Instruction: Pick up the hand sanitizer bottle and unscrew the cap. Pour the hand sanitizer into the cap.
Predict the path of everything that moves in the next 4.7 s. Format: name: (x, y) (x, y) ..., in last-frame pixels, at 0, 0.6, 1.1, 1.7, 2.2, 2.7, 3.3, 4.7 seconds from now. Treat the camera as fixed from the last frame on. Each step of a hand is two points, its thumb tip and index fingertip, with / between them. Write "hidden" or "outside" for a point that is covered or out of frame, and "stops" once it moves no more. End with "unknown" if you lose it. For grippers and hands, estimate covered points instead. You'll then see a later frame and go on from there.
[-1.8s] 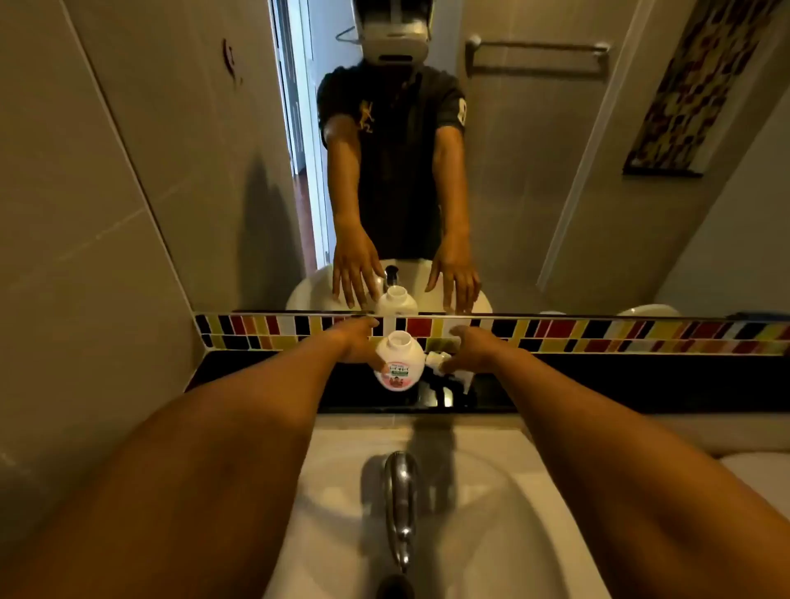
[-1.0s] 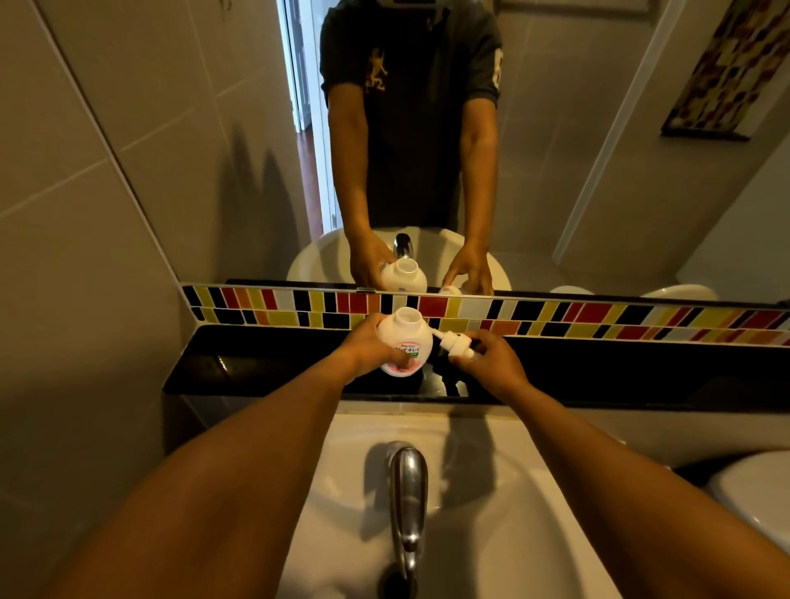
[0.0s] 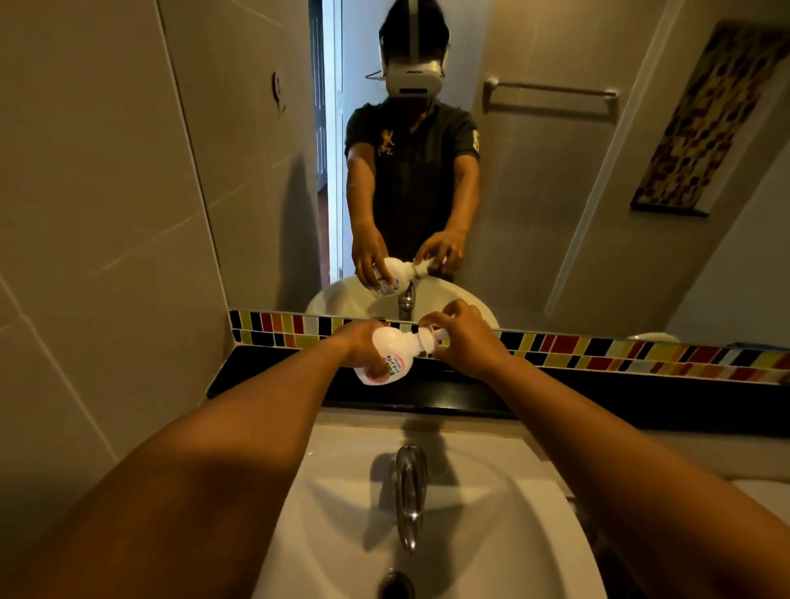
white sanitizer bottle with pink label: (389, 354) (397, 358) (404, 345) (411, 341) (409, 342) (403, 340) (406, 341) (412, 346)
white pump cap: (432, 338) (437, 329) (440, 297) (450, 294) (449, 298) (443, 297) (449, 302) (455, 307)
left hand: (386, 376)/(386, 340) (396, 377)/(396, 343) (410, 356)/(406, 335) (416, 350)/(412, 330) (413, 353)/(410, 331) (407, 353)/(404, 329) (410, 354)/(406, 329) (417, 359)/(412, 333)
right hand: (429, 354)/(423, 321) (430, 338)/(439, 284) (429, 326)/(430, 311) (424, 301)/(431, 314) (429, 299)/(427, 312) (427, 313)/(426, 311) (428, 311)/(427, 320) (429, 315)/(429, 328)

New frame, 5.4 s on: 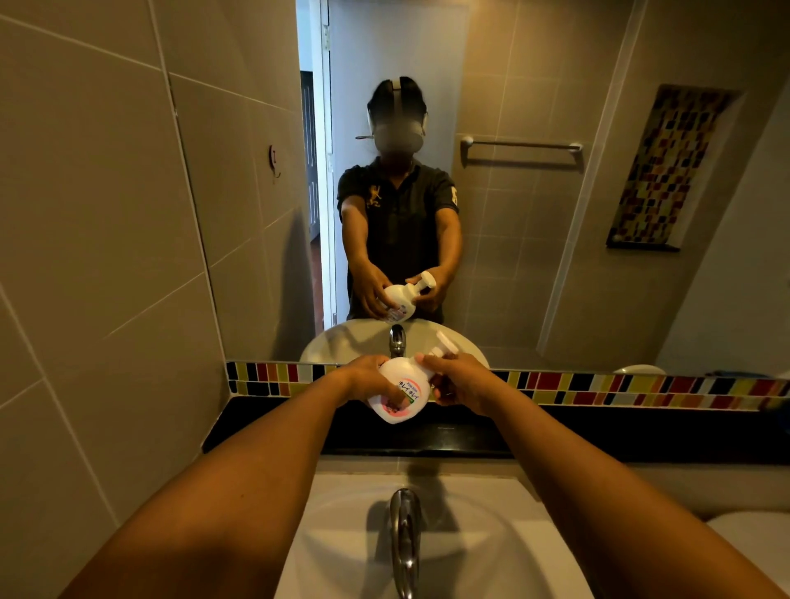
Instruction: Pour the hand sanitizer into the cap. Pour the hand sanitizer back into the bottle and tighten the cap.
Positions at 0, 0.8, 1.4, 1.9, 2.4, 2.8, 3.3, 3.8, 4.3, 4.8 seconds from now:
white sanitizer bottle with pink label: (400, 389) (425, 385) (426, 387) (418, 390) (419, 405) stops
white pump cap: (439, 350) (460, 336) (463, 342) (430, 343) (426, 368) (419, 372) stops
left hand: (404, 402)/(400, 378) (423, 372)/(423, 379) (435, 393)/(425, 371) (421, 395)/(414, 381) (413, 420)/(410, 392) (415, 419)/(407, 386) stops
right hand: (418, 357)/(419, 368) (430, 340)/(430, 350) (432, 349)/(439, 351) (427, 395)/(426, 374) (427, 421)/(428, 386) (419, 417)/(423, 384) (417, 368)/(416, 349) (407, 364)/(432, 361) (417, 369)/(417, 349) (408, 369)/(420, 353)

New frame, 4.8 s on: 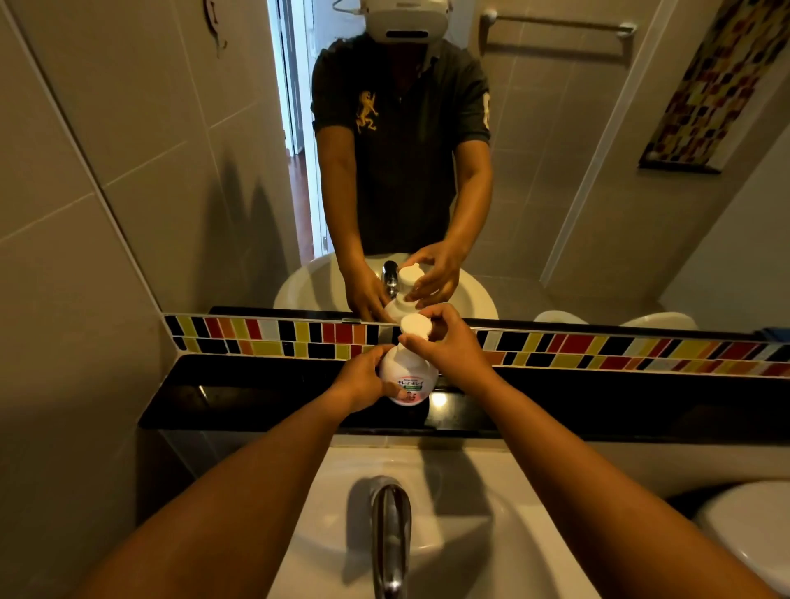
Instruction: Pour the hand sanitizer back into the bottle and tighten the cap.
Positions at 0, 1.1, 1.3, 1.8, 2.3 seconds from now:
right hand: (401, 337)/(419, 312) (415, 343)/(419, 315) (420, 362)/(426, 319) (423, 390)/(424, 355) (420, 378)/(422, 348)

